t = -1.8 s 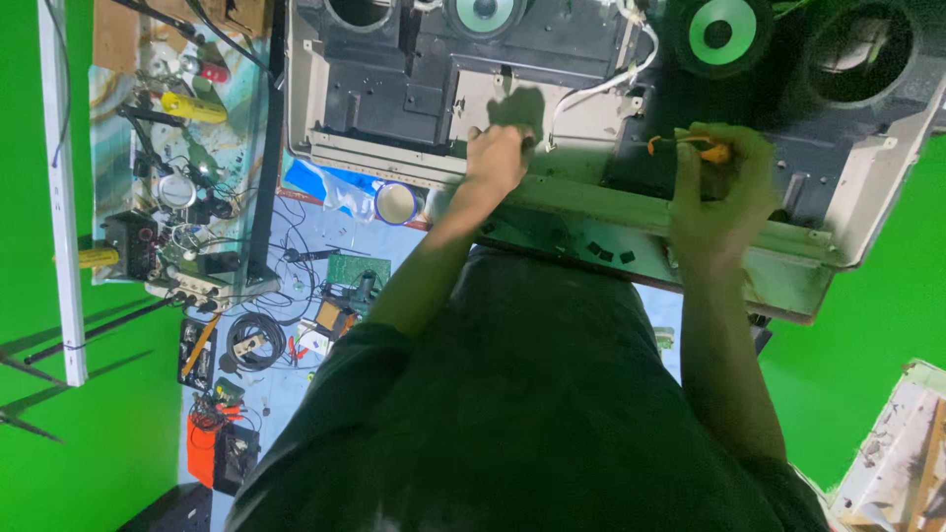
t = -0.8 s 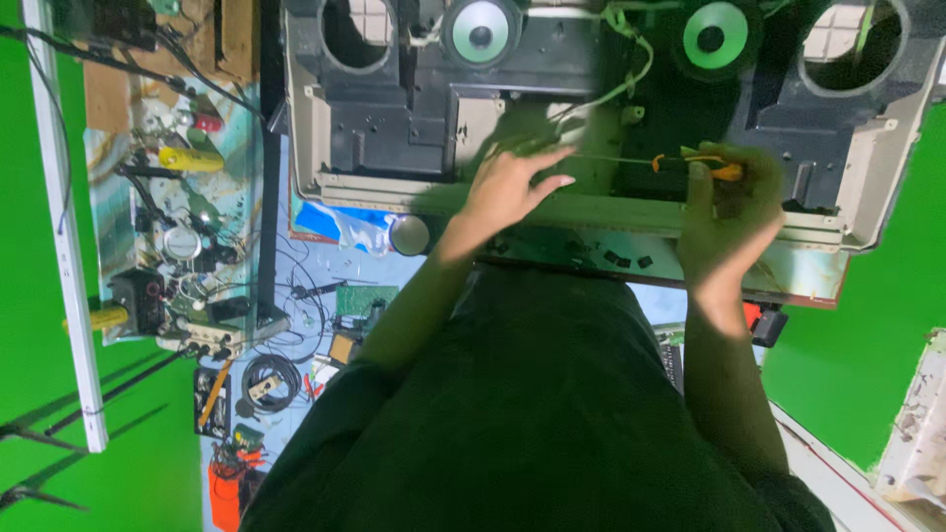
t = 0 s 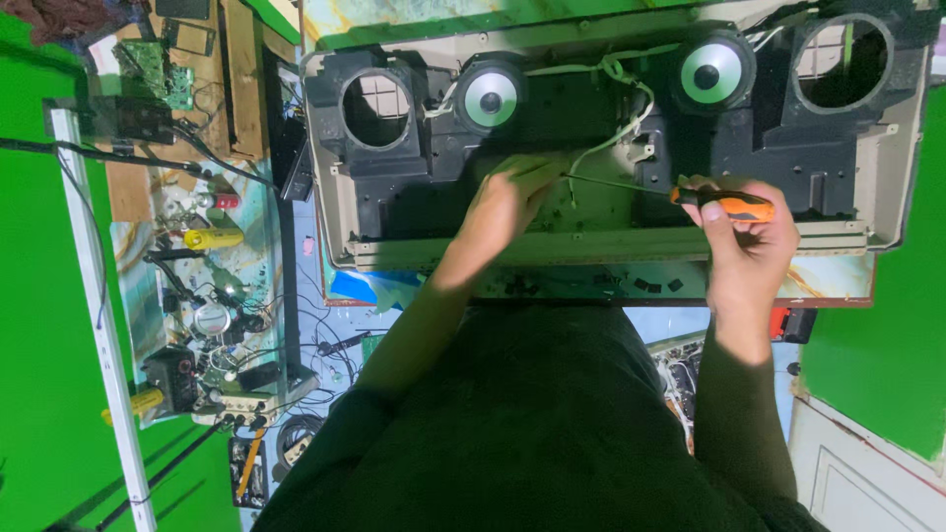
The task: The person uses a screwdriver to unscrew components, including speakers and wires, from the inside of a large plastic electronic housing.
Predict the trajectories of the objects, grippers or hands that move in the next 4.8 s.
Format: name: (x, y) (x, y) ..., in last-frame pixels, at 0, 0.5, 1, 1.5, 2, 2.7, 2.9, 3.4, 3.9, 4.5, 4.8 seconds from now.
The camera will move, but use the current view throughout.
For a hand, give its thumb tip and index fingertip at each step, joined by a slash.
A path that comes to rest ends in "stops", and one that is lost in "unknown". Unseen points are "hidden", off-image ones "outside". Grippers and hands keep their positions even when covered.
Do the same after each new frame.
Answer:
orange and black screwdriver: (695, 198) (725, 143) (697, 108) (681, 91) (673, 88) (667, 83) (661, 90) (644, 97) (634, 98) (636, 103) (631, 90)
left hand: (548, 191)/(556, 168) (548, 111)/(548, 79) (517, 89)/(510, 53) (531, 129)/(534, 100) (538, 140)/(542, 120) (545, 140)/(553, 113) (540, 127)/(541, 99) (530, 111)/(526, 76) (526, 108)/(531, 68) (521, 108)/(529, 68) (515, 108)/(529, 69)
right hand: (706, 202)/(722, 197) (732, 154)/(747, 140) (709, 117)/(727, 102) (689, 97)/(707, 79) (680, 92)/(694, 72) (672, 86)/(691, 69) (662, 92)/(679, 76) (646, 104)/(662, 81) (632, 105)/(644, 82) (636, 110)/(648, 91) (632, 100)/(641, 76)

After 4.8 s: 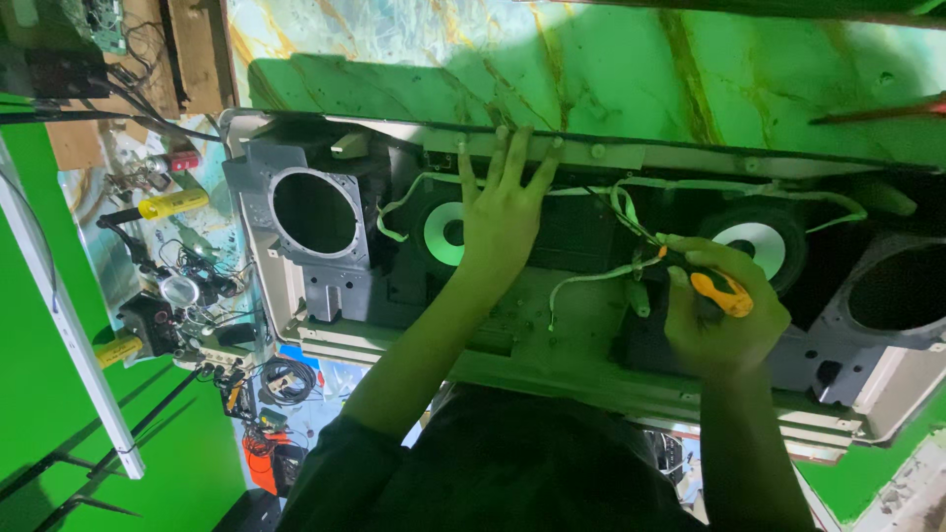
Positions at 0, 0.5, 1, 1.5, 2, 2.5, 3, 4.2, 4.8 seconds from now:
orange and black screwdriver: (676, 259) (669, 205) (668, 158) (624, 152) (634, 162) (632, 179) (619, 190) (635, 173) (641, 207)
left hand: (528, 184)/(555, 140) (541, 185)/(560, 142) (565, 183)/(589, 146) (559, 167)/(597, 158) (580, 182)/(594, 175) (589, 189)/(609, 180) (596, 212)/(623, 185) (609, 199)/(617, 165) (587, 212)/(601, 186)
right hand: (672, 269)/(694, 251) (660, 218)/(652, 181) (650, 180)/(648, 125) (607, 171)/(662, 149) (628, 183)/(644, 154) (601, 192)/(643, 167) (614, 205)/(610, 162) (624, 190)/(664, 156) (643, 249)/(669, 191)

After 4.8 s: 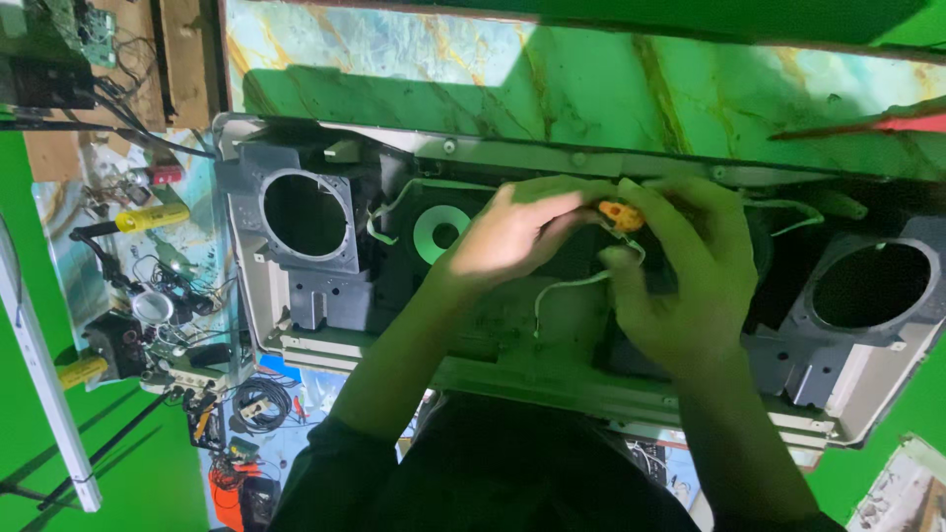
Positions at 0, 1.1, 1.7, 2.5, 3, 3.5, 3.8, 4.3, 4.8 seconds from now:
orange and black screwdriver: (616, 216) (600, 218) (623, 218) (610, 215) (607, 219) (626, 216) (629, 216) (630, 222) (639, 221)
left hand: (569, 224)/(581, 200) (579, 231)/(593, 194) (586, 228)/(603, 195) (587, 227)/(597, 187) (585, 233)/(598, 205) (531, 183)/(529, 174) (524, 151)/(510, 160) (540, 156)/(527, 166) (535, 176)/(537, 184)
right hand: (618, 249)/(638, 195) (585, 243)/(605, 190) (632, 241)/(636, 175) (597, 245)/(623, 191) (616, 235)/(609, 221) (609, 229)/(645, 179) (613, 222)/(634, 191) (614, 227)/(639, 189) (623, 224)/(655, 197)

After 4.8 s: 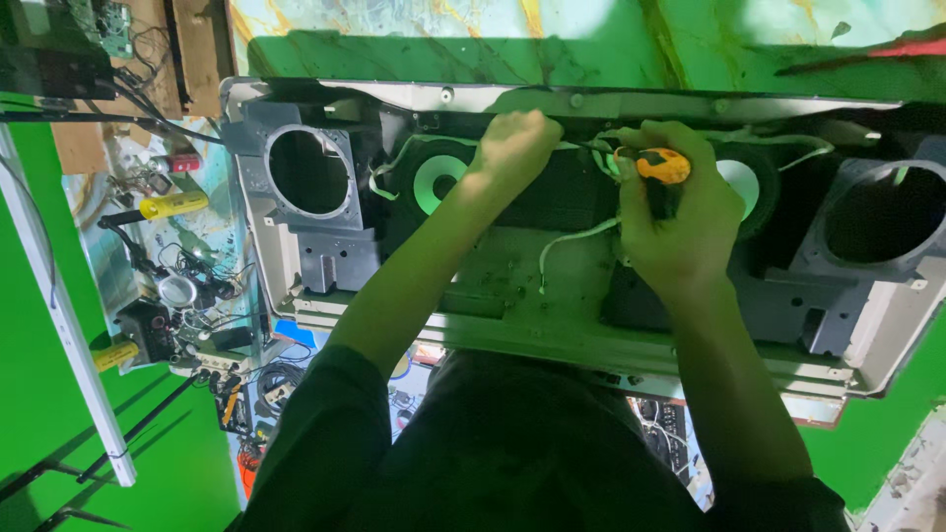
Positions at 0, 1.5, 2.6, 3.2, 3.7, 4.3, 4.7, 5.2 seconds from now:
orange and black screwdriver: (639, 160) (637, 167) (654, 176) (668, 192) (674, 197) (672, 197) (670, 200) (683, 244)
left hand: (539, 139)/(540, 147) (562, 129)/(542, 131) (542, 121)/(544, 124) (538, 122)/(542, 126) (525, 109)/(516, 111) (530, 103)/(516, 115) (544, 103)/(523, 120) (551, 164)/(542, 153)
right hand: (622, 164)/(654, 132) (622, 166)/(645, 151) (643, 171)/(668, 151) (659, 181)/(686, 166) (664, 185)/(685, 173) (663, 186)/(675, 176) (663, 189)/(677, 178) (692, 241)/(724, 233)

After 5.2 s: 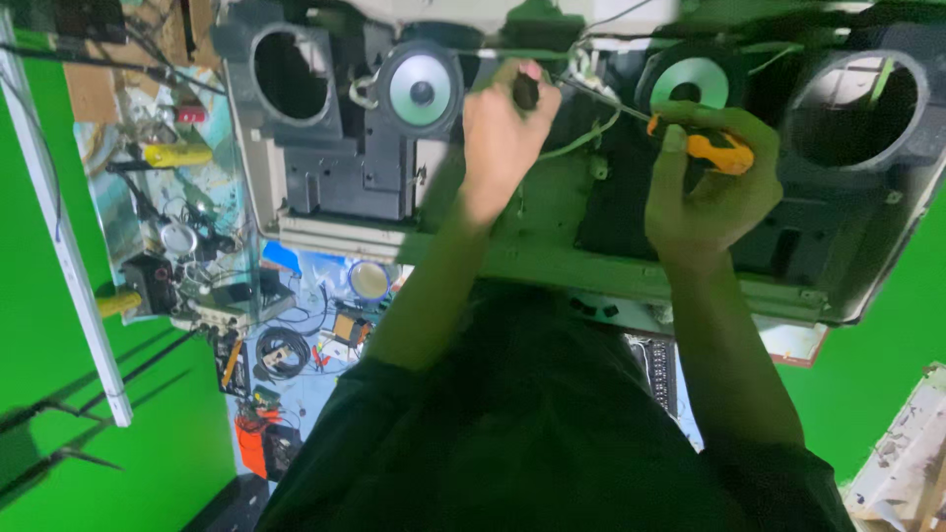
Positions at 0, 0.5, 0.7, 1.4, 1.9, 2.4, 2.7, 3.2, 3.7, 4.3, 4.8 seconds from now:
orange and black screwdriver: (668, 133) (614, 257) (622, 277) (636, 298) (674, 234) (665, 171) (655, 137) (646, 133) (621, 154) (622, 150) (591, 95)
left hand: (545, 83)/(537, 72) (526, 199)/(508, 200) (547, 190)/(535, 193) (550, 200)/(552, 185) (508, 171)/(515, 145) (500, 127)/(500, 99) (529, 129)/(527, 87) (529, 129)/(529, 95) (533, 127)/(531, 98) stops
right hand: (677, 130)/(707, 116) (617, 253)/(637, 246) (622, 269)/(639, 264) (639, 300)/(652, 301) (674, 236)/(702, 222) (667, 178)/(699, 153) (650, 140)/(677, 115) (638, 137)/(671, 105) (610, 160)/(638, 128) (611, 157)/(637, 128) (580, 115)/(585, 72)

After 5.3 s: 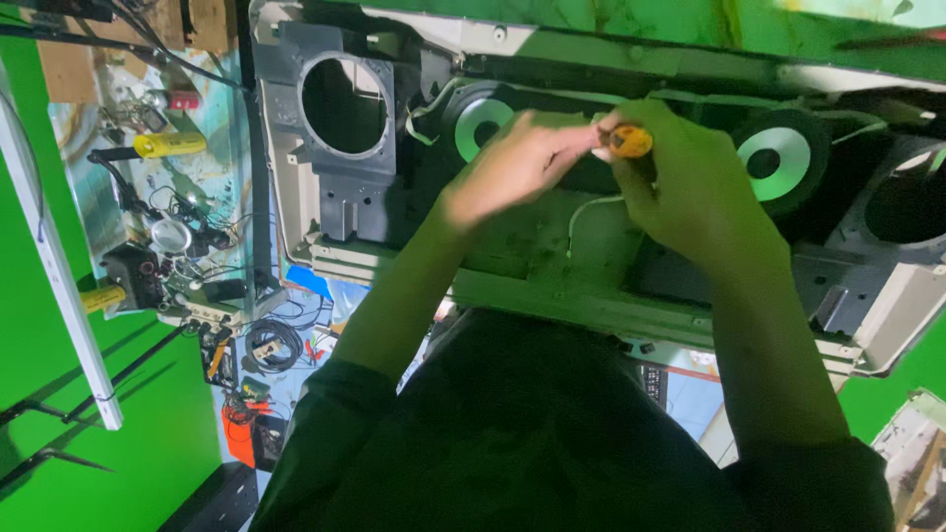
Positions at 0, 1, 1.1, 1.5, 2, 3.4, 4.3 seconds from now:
orange and black screwdriver: (621, 139) (634, 118) (649, 138) (639, 116) (613, 116) (602, 152) (600, 154)
left hand: (579, 155)/(605, 144) (593, 130)/(603, 133) (603, 146)/(610, 141) (602, 133)/(610, 122) (592, 133)/(596, 110) (590, 159)/(607, 124) (586, 170)/(604, 149)
right hand: (609, 154)/(610, 119) (599, 126)/(649, 89) (615, 121)/(642, 122) (630, 132)/(668, 112) (631, 148)/(628, 112) (618, 182)/(604, 149) (590, 171)/(612, 128)

